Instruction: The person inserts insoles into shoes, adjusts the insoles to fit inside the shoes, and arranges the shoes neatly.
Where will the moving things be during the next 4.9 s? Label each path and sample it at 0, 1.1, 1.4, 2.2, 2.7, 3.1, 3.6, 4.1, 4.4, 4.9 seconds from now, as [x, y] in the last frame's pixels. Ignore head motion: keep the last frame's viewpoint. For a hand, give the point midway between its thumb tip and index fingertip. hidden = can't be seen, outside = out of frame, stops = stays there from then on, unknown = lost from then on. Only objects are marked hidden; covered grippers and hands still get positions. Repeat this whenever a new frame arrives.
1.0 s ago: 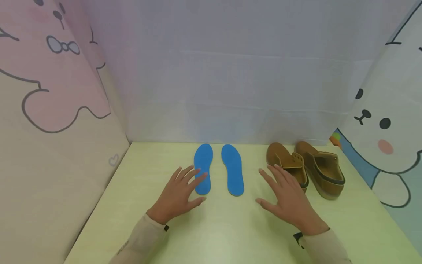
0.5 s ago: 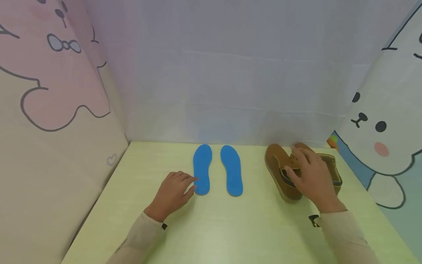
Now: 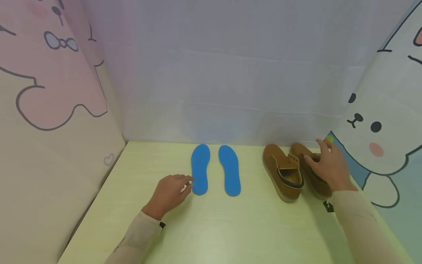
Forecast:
brown leather shoe: [311, 170] [310, 169] [310, 169] [314, 152] [297, 144] [271, 152] [237, 168] [217, 197] [214, 206] [214, 209]
left hand: [192, 184] [195, 186] [195, 185] [192, 185] [190, 184] [189, 184] [187, 181] [183, 172] [186, 175] [189, 176]
right hand: [312, 148] [316, 160] [317, 160] [321, 144] [305, 138] [282, 147] [250, 167] [228, 194] [224, 203] [221, 206]

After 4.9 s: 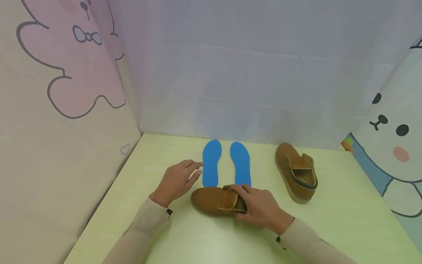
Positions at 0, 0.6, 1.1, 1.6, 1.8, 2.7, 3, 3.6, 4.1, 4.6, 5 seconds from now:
left hand: [202, 169] [204, 170] [230, 184] [230, 184] [223, 185] [206, 193] [212, 191] [224, 201] stops
right hand: [231, 201] [231, 196] [232, 192] [247, 188] [247, 189] [248, 189] [246, 187] [236, 184] [235, 183] [238, 181] [238, 187]

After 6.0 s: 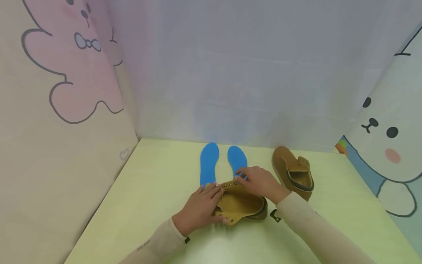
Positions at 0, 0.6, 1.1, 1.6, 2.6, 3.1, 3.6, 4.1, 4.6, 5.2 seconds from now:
blue insole: [237, 161] [237, 161] [240, 170] [241, 170] [242, 165] [243, 161] [244, 161] [251, 166] [258, 181] [250, 194]
right hand: [235, 177] [238, 160] [236, 164] [237, 167] [240, 169] [242, 161] [242, 160] [253, 167] [261, 185] [259, 196]

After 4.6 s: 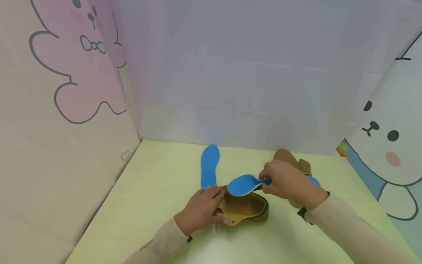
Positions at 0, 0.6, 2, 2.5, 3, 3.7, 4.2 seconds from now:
blue insole: [261, 183] [254, 196] [233, 201] [229, 202] stops
right hand: [263, 186] [260, 198] [237, 201] [230, 201] [227, 201] [222, 201] [227, 203]

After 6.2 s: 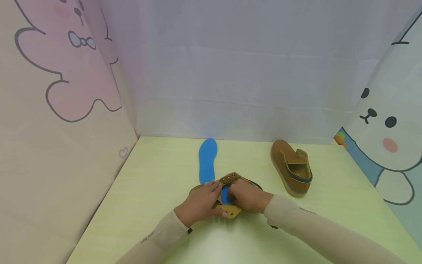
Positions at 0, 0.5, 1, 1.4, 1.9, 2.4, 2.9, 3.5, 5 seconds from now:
right hand: [231, 201] [229, 203] [237, 200] [242, 200] [248, 198] [246, 199] [249, 199] [249, 202] [243, 202]

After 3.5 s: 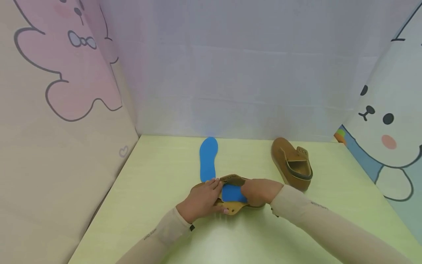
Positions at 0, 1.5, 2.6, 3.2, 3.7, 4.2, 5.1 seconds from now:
blue insole: [231, 194] [230, 192] [232, 194] [231, 194] [239, 197] stops
right hand: [250, 200] [244, 200] [246, 205] [244, 198] [235, 177] stops

